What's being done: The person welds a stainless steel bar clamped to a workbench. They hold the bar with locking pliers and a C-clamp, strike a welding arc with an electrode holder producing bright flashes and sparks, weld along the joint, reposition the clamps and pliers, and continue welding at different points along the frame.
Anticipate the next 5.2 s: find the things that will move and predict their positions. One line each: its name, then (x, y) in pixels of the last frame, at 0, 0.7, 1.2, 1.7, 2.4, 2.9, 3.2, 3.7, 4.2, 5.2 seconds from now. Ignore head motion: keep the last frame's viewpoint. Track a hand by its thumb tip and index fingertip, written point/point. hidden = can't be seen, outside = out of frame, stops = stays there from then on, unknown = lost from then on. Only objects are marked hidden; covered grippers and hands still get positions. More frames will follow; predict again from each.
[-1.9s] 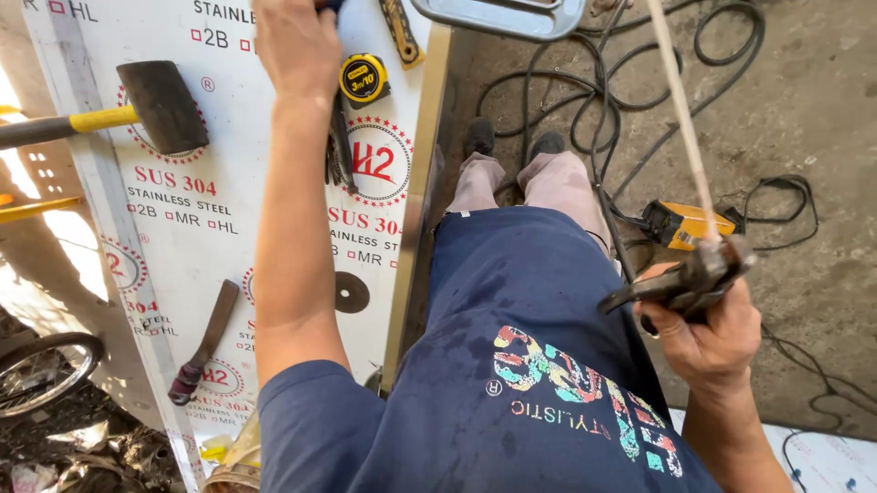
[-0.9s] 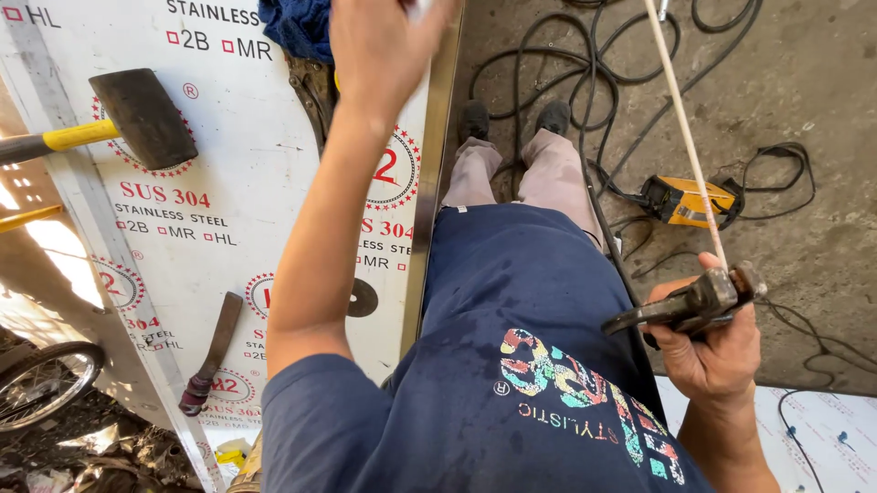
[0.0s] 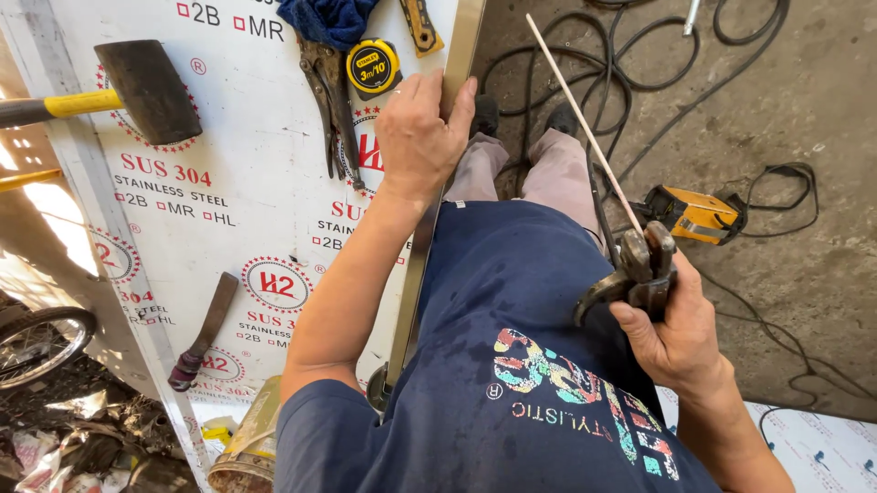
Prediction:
electrode holder with welding rod: (644, 274) (664, 256) (666, 268) (552, 238) (440, 209) (620, 248) (680, 293) (655, 267) (649, 248) (637, 240)
dark curved-jaw locking pliers: (332, 107) (303, 114) (422, 171) (449, 172) (479, 152) (469, 141) (475, 119) (488, 91) (493, 45) (488, 28)
left hand: (475, 84)/(448, 81) (340, 148)/(334, 153) (427, 239)/(400, 222) (436, 219)/(415, 213) (430, 274)/(387, 149) (407, 229)/(406, 115) (408, 218)/(407, 111) (419, 191)/(408, 89) (419, 163)/(415, 64) (414, 160)/(419, 58)
right hand: (618, 308)/(664, 241) (629, 299)/(666, 237) (610, 272)/(644, 234) (540, 251)/(549, 219) (451, 211)/(457, 183) (573, 246)/(611, 223) (653, 319)/(702, 266) (634, 293)/(678, 238) (628, 275)/(667, 219) (621, 263)/(648, 213)

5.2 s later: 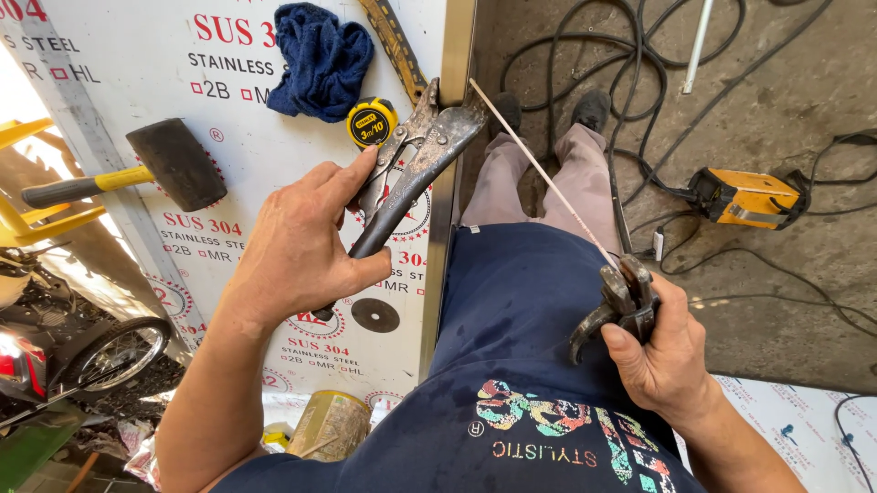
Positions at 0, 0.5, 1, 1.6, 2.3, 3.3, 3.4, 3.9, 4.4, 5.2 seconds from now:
electrode holder with welding rod: (625, 303) (624, 300) (627, 300) (622, 295) (626, 296) (620, 295) (628, 302) (644, 312) (637, 348) (602, 348)
dark curved-jaw locking pliers: (414, 160) (412, 160) (412, 162) (410, 163) (411, 164) (400, 184) (411, 164) (407, 176) (398, 232) (404, 229)
left hand: (378, 253)/(373, 150) (378, 252)/(373, 150) (378, 252)/(373, 150) (379, 260)/(370, 151) (377, 253)/(372, 153) (377, 259)/(372, 153) (375, 253)/(373, 154) (373, 267)/(359, 162) (369, 314)/(360, 216) (372, 309)/(366, 221)
right hand: (607, 328)/(638, 270) (607, 325)/(634, 268) (608, 323)/(636, 265) (608, 320)/(631, 263) (610, 321)/(636, 266) (607, 322)/(630, 264) (613, 329)/(636, 273) (626, 340)/(656, 291) (619, 374)/(647, 321) (586, 371)/(614, 323)

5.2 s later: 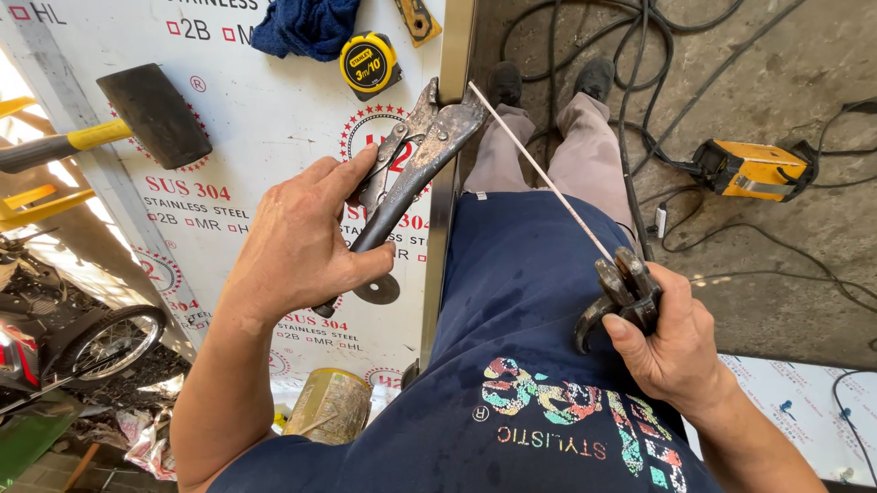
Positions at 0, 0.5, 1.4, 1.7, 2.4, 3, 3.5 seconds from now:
electrode holder with welding rod: (625, 294) (623, 293) (626, 294) (636, 295) (632, 302) (619, 310) (663, 286)
dark curved-jaw locking pliers: (414, 157) (412, 158) (413, 160) (412, 159) (408, 179) (404, 193) (371, 192)
left hand: (379, 246)/(373, 149) (377, 248)/(373, 150) (376, 249)/(371, 149) (377, 249)/(369, 147) (375, 269)/(367, 176) (375, 275)/(367, 182) (356, 265)/(331, 183)
right hand: (608, 319)/(638, 268) (607, 317)/(636, 267) (609, 316)/(638, 265) (616, 319)/(647, 266) (619, 325)/(646, 274) (611, 330)/(634, 279) (654, 302)/(681, 263)

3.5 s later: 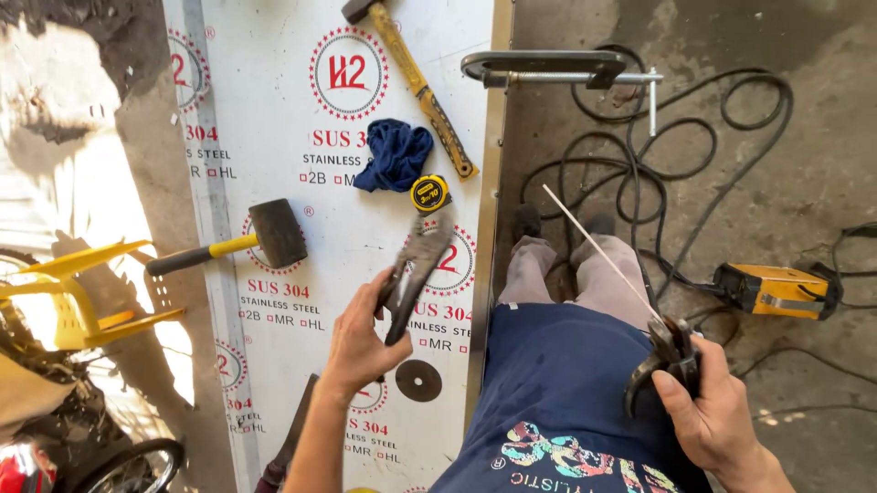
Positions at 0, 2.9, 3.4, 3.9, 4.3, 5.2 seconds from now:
electrode holder with welding rod: (669, 359) (733, 378) (698, 373) (703, 370) (688, 359) (479, 334)
dark curved-jaw locking pliers: (418, 271) (338, 306) (338, 306) (358, 270) (368, 252) (456, 288)
right hand: (662, 372)/(681, 338) (723, 395)/(730, 362) (691, 390)/(697, 352) (694, 395)/(709, 354) (676, 380)/(692, 347) (476, 387)/(450, 318)

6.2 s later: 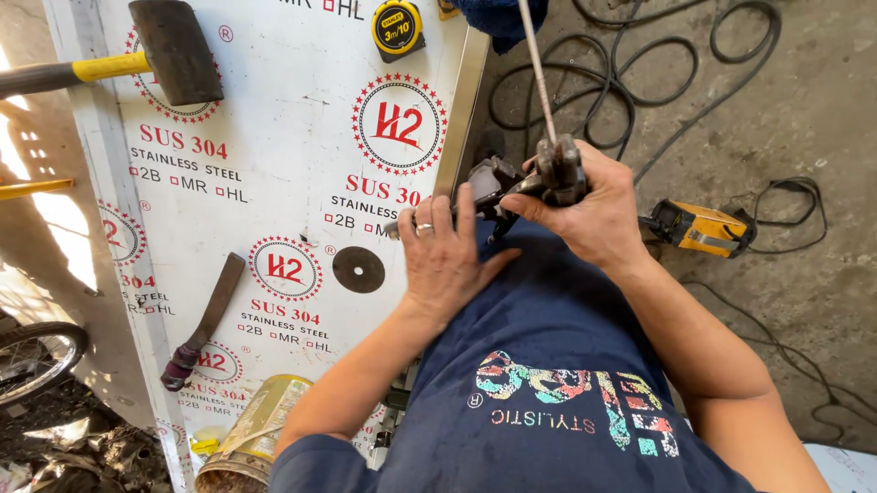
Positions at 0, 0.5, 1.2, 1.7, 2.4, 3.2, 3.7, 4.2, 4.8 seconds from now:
electrode holder with welding rod: (554, 175) (662, 210) (671, 223) (821, 147) outside outside outside outside (795, 96)
dark curved-jaw locking pliers: (480, 194) (442, 179) (433, 188) (382, 128) outside outside outside outside (360, 17)
left hand: (514, 250)/(469, 185) (439, 253)/(402, 168) (411, 249)/(386, 164) (368, 185)/(340, 85) outside outside outside outside (375, 33)/outside
right hand: (503, 208)/(527, 179) (590, 231)/(613, 217) (644, 254)/(650, 226) (772, 178)/(786, 164) outside outside outside (775, 11)/(783, 7) (788, 116)/(790, 100)

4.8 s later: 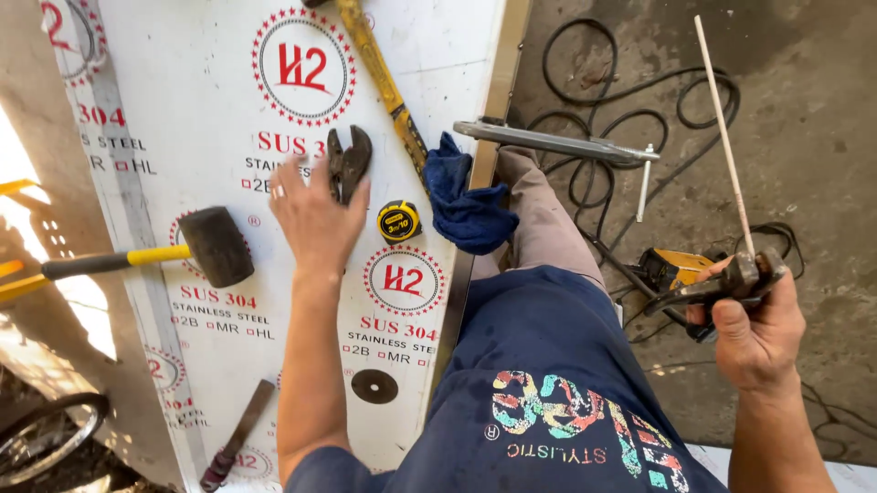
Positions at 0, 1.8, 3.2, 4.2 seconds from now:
electrode holder with welding rod: (737, 281) (769, 376) (636, 427) (433, 368)
dark curved-jaw locking pliers: (345, 167) (345, 229) (330, 316) (413, 317)
silver wide-jaw locking clamp: hidden (190, 288) (239, 335) (239, 335)
left hand: (361, 181)/(316, 145) (280, 193)/(278, 199) (359, 353)/(337, 339) (406, 409)/(387, 360)
right hand: (728, 308)/(735, 274) (755, 406)/(750, 370) (591, 442)/(617, 389) (430, 413)/(401, 347)

